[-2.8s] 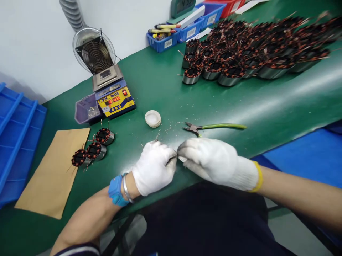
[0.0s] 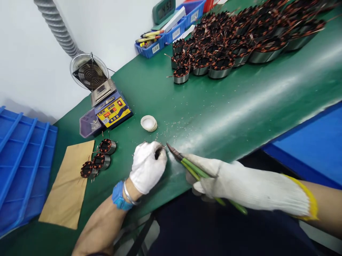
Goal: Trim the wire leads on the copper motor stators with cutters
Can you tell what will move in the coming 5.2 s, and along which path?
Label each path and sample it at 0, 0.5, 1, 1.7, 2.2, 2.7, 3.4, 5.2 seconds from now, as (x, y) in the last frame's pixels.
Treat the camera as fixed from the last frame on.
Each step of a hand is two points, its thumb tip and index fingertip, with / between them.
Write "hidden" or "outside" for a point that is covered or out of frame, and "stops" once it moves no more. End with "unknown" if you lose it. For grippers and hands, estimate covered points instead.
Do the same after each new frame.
copper-wound motor stator: (159, 154) (161, 157) (160, 164) (159, 162) (160, 171) (163, 158) stops
left hand: (158, 150)/(161, 154) (164, 155)/(168, 160) (163, 159)/(161, 161) (160, 156)/(163, 158) (161, 173)/(157, 168) (165, 153)/(168, 154) stops

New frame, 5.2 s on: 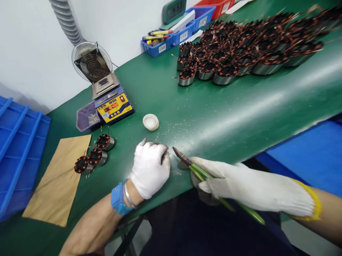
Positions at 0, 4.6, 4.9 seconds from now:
green-handled wire cutters: (198, 170) (225, 120) (225, 120)
copper-wound motor stator: (162, 157) (111, 137) (111, 137)
copper-wound motor stator: (186, 77) (166, 168) (172, 162)
left hand: (164, 152)/(168, 155) (175, 178)/(165, 152) (178, 165)/(177, 156)
right hand: (194, 190)/(182, 175) (192, 177)/(183, 156) (186, 162)/(183, 159)

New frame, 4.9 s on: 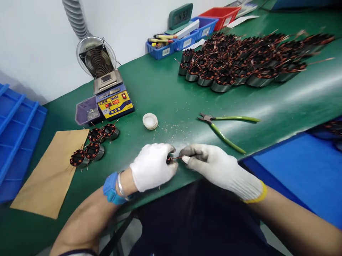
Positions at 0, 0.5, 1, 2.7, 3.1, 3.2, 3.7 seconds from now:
copper-wound motor stator: (168, 159) (170, 154) (170, 156) (171, 167) (170, 180) (170, 171) (171, 193)
left hand: (173, 162)/(173, 155) (174, 155)/(175, 161) (173, 156)/(175, 161) (178, 177)/(173, 159) (175, 189)/(179, 183) (171, 175)/(170, 160) (179, 203)/(185, 200)
right hand: (181, 160)/(178, 157) (178, 156)/(179, 153) (180, 156)/(180, 154) (188, 164)/(189, 168) (198, 175)/(190, 168) (196, 177)/(185, 159) (201, 183)/(195, 186)

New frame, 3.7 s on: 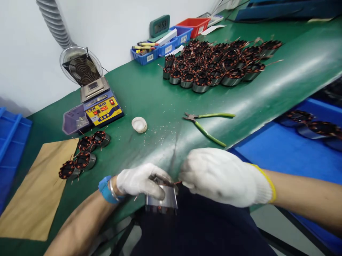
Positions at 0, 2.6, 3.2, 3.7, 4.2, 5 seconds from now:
green-handled wire cutters: (203, 122) hidden (174, 162) (174, 163) (182, 147) (194, 126)
copper-wound motor stator: (161, 193) (148, 150) (148, 151) (148, 151) (144, 159) (147, 157)
left hand: (169, 202)/(175, 198) (150, 149)/(152, 153) (150, 149)/(152, 154) (150, 149)/(153, 152) (153, 158)/(149, 158) (138, 149)/(142, 144)

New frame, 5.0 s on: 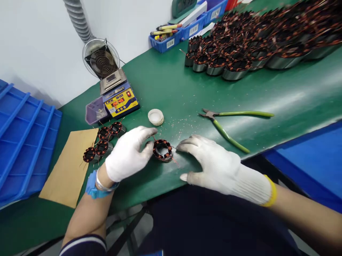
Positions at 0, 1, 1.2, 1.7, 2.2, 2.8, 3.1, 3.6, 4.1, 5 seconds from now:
copper-wound motor stator: (163, 151) (169, 153) (170, 153) (171, 157) (173, 158) (173, 159) (173, 159) (173, 159) (163, 152) (168, 158)
left hand: (154, 141)/(158, 137) (172, 154)/(175, 156) (172, 152)/(175, 156) (175, 153)/(177, 158) (176, 155)/(178, 159) (176, 155)/(178, 161) (176, 154)/(177, 160) (176, 155)/(177, 160) (167, 152)/(170, 137) (182, 166)/(163, 157)
right hand: (181, 171)/(177, 150) (182, 154)/(180, 152) (180, 151)/(179, 153) (181, 151)/(179, 155) (182, 151)/(182, 157) (183, 153)/(185, 161) (189, 155)/(180, 156) (189, 155)/(182, 154) (191, 163)/(188, 154) (192, 167)/(188, 164)

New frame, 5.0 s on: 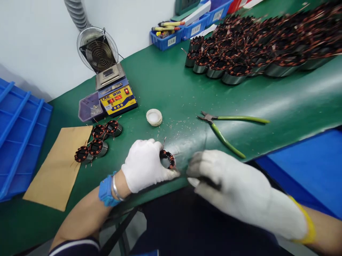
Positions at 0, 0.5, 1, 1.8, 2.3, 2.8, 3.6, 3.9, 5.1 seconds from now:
copper-wound motor stator: (166, 161) (164, 161) (170, 158) (172, 160) (173, 162) (173, 163) (174, 164) (175, 163) (168, 165)
left hand: (179, 169)/(160, 158) (172, 172)/(159, 158) (172, 155)/(176, 156) (174, 156)/(175, 163) (175, 157)/(175, 164) (176, 158)/(176, 166) (175, 158)/(176, 166) (177, 159)/(178, 165) (170, 163)/(172, 160)
right hand: (190, 170)/(185, 166) (198, 139)/(196, 141) (182, 154)/(178, 154) (182, 153)/(182, 161) (182, 154)/(183, 162) (182, 155)/(185, 163) (190, 157)/(183, 160) (186, 157)/(184, 159) (179, 162)/(179, 167)

